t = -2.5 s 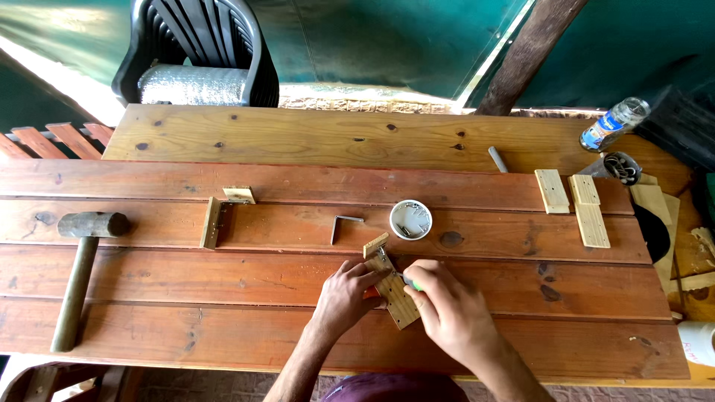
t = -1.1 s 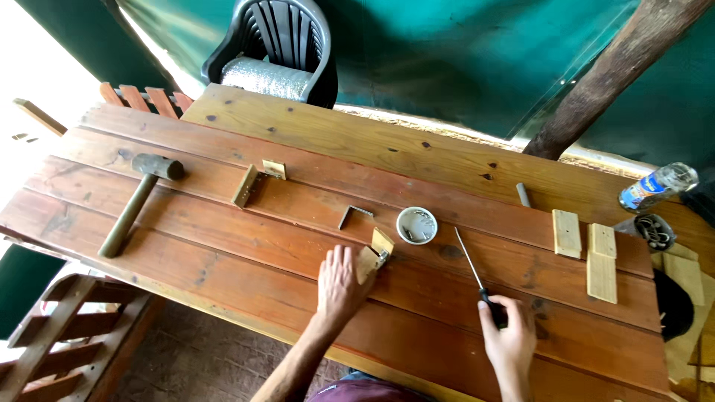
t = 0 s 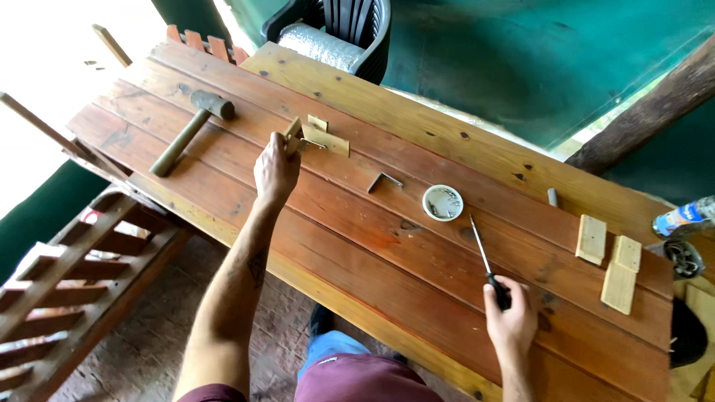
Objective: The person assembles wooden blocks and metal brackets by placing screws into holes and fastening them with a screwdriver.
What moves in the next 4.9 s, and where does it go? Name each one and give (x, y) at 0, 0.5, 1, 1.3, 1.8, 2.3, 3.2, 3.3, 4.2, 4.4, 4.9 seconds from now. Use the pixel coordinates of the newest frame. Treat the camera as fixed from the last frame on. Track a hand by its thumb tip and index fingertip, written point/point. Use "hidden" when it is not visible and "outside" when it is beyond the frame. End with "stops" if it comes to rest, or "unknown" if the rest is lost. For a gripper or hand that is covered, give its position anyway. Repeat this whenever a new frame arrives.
screwdriver with black and green handle: (488, 271) (498, 254) (498, 255) (493, 272) (512, 284) (522, 278) stops
metal L bracket: (382, 174) (382, 174) (382, 174) (382, 174) (382, 174) (401, 179) (404, 179) (405, 178) (384, 175) (402, 201) (440, 228)
metal L bracket: (382, 173) (382, 173) (382, 173) (382, 173) (382, 173) (403, 178) stops
short drilled wooden block: (591, 237) (591, 237) (591, 237) (591, 237) (591, 237) (591, 237) (597, 270) (587, 283) (457, 267) (447, 256) (444, 251)
longer drilled wooden block: (589, 255) (589, 255) (589, 255) (589, 255) (589, 255) (589, 255) (590, 286) (580, 299) (561, 320) stops
left hand: (298, 148)/(283, 147) (303, 139)/(291, 121) (299, 146)/(304, 135) (312, 138)/(310, 128) (392, 191)/(389, 186) (387, 191)/(385, 189) (389, 187)/(384, 185) (389, 185)/(383, 185) (371, 170)/(367, 168) (389, 187)/(390, 186) (440, 231)/(441, 228)
right hand: (490, 286)/(497, 279) (507, 270)/(512, 262) (508, 274)/(513, 267) (500, 292)/(506, 287) (509, 303)/(519, 302) (544, 292)/(556, 290) (567, 285)/(603, 290) (558, 298)/(595, 305) (445, 289)/(461, 278) (430, 275)/(450, 267) (429, 275)/(446, 264)

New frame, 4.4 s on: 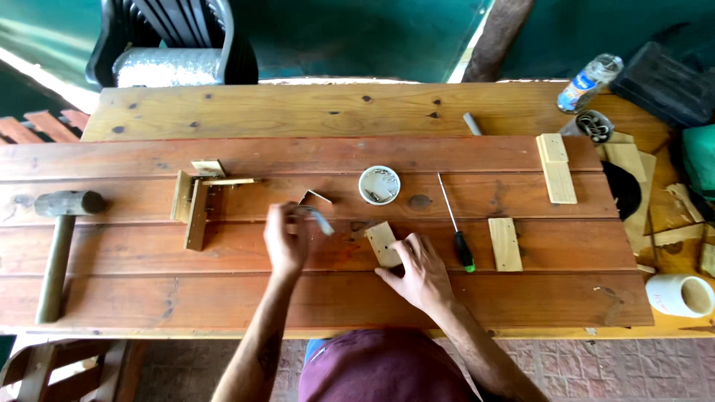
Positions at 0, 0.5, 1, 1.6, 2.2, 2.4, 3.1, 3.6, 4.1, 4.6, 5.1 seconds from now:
metal L bracket: (316, 216) (363, 224) (360, 225) (363, 228) (364, 230) (366, 228) (391, 243) stops
longer drilled wooden block: (505, 245) (505, 245) (505, 245) (505, 245) (506, 227) (472, 209) (404, 227) stops
left hand: (297, 209)/(296, 208) (366, 224)/(365, 221) (364, 229)/(359, 225) (366, 234)/(360, 229) (365, 236)/(360, 229) (365, 236)/(361, 227) (387, 250)/(381, 238) (391, 250)/(387, 245) stops
right hand: (379, 269)/(393, 252) (379, 269)/(388, 250) (377, 267)/(378, 257) (407, 254)/(408, 246) (506, 241)/(518, 226) (475, 217)/(481, 207) (403, 213)/(401, 200) (390, 231)/(401, 196) (392, 227)/(401, 191) stops

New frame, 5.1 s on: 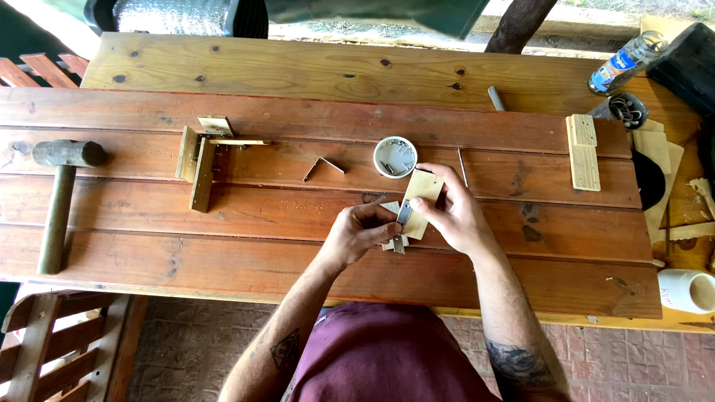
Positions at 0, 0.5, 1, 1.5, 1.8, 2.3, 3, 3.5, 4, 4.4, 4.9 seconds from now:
metal L bracket: (401, 221) (385, 211) (377, 201) stops
longer drilled wooden block: (421, 202) (430, 192) (439, 197) stops
small metal screw: hidden hidden hidden hidden hidden hidden hidden hidden hidden (394, 165) (381, 217)
left hand: (404, 229)/(400, 222) (383, 214)/(383, 210) (377, 207)/(373, 204) (377, 212)/(372, 206) (377, 208)/(375, 202) (378, 209)/(375, 204) (380, 225)/(377, 211) stops
right hand: (414, 202)/(421, 168) (432, 191)/(435, 161) (438, 198)/(443, 168) (398, 248)/(395, 230) (394, 251)/(391, 241) (393, 250)/(386, 242) (391, 254)/(385, 244) (400, 224)/(399, 222) (412, 166)/(412, 168) (395, 161)/(398, 163) (386, 221)/(383, 218)

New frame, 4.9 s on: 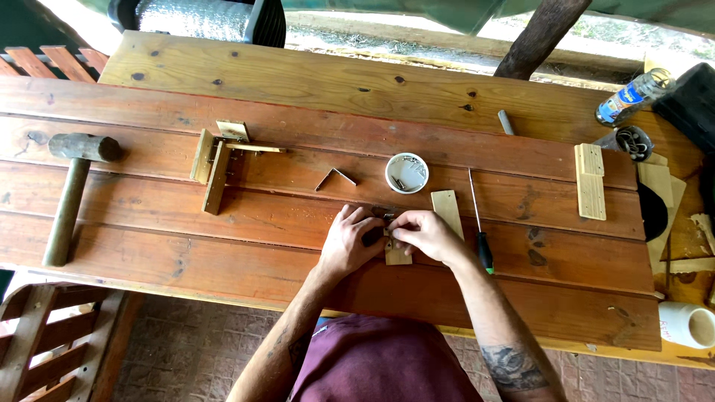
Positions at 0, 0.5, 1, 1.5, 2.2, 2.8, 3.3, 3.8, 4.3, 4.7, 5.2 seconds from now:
screwdriver with black and green handle: (479, 228) (479, 228) (479, 228) (489, 216) (401, 232) (392, 233) (391, 236) (362, 248) (373, 227) (354, 230) hidden
right hand: (395, 234)/(391, 231) (389, 227)/(392, 226) (412, 224)/(413, 220) (500, 245)/(516, 218) (436, 223)/(449, 189) (440, 221)/(452, 180) (443, 222)/(444, 180) (408, 221)/(404, 196) (418, 218)/(418, 194) (405, 230)/(402, 209) (414, 226)/(406, 201)

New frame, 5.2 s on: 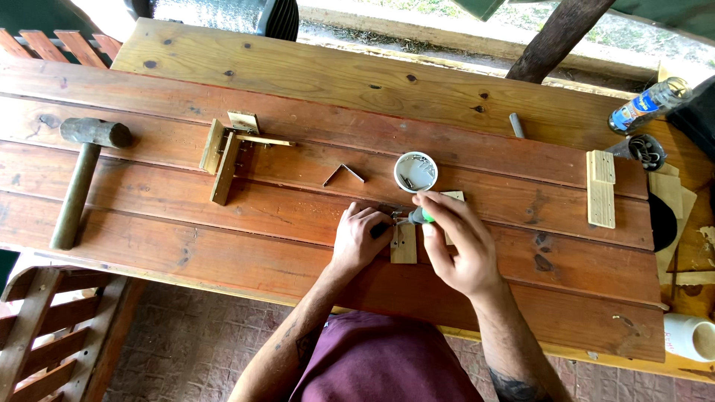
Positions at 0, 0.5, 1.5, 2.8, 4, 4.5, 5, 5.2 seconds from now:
screwdriver with black and green handle: (414, 217) (421, 214) (409, 215) (415, 211) (416, 210) (411, 204) (417, 211) (428, 211)
right hand: (423, 225)/(417, 199) (432, 217)/(436, 197) (414, 220)/(407, 201) (421, 218)/(418, 197) (415, 216)/(425, 195) (418, 209)/(415, 183) (404, 216)/(418, 199) (417, 212)/(439, 198)

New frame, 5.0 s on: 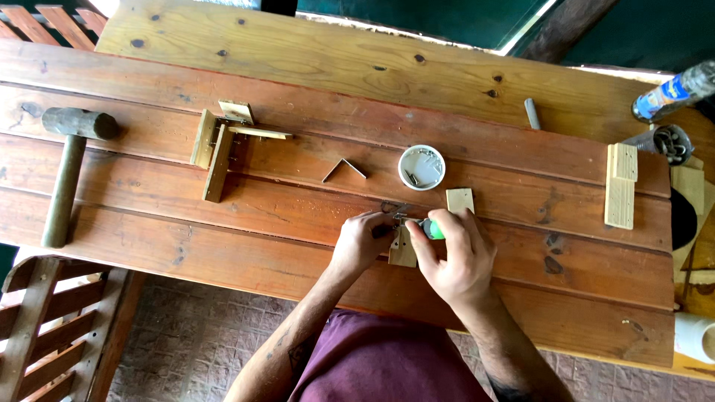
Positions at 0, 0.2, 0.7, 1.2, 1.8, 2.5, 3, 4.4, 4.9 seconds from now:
screwdriver with black and green handle: (425, 226) (436, 226) (547, 213) (513, 214) stops
small metal screw: hidden hidden hidden hidden hidden (426, 198) (399, 239) (405, 231) (403, 233)
right hand: (409, 227)/(425, 210) (424, 223)/(448, 209) (556, 233)/(582, 235) (507, 216)/(518, 210) (437, 165)/(439, 166) (423, 199)/(423, 200) (404, 244)/(398, 241) (405, 231)/(406, 230) (492, 217)/(501, 205)

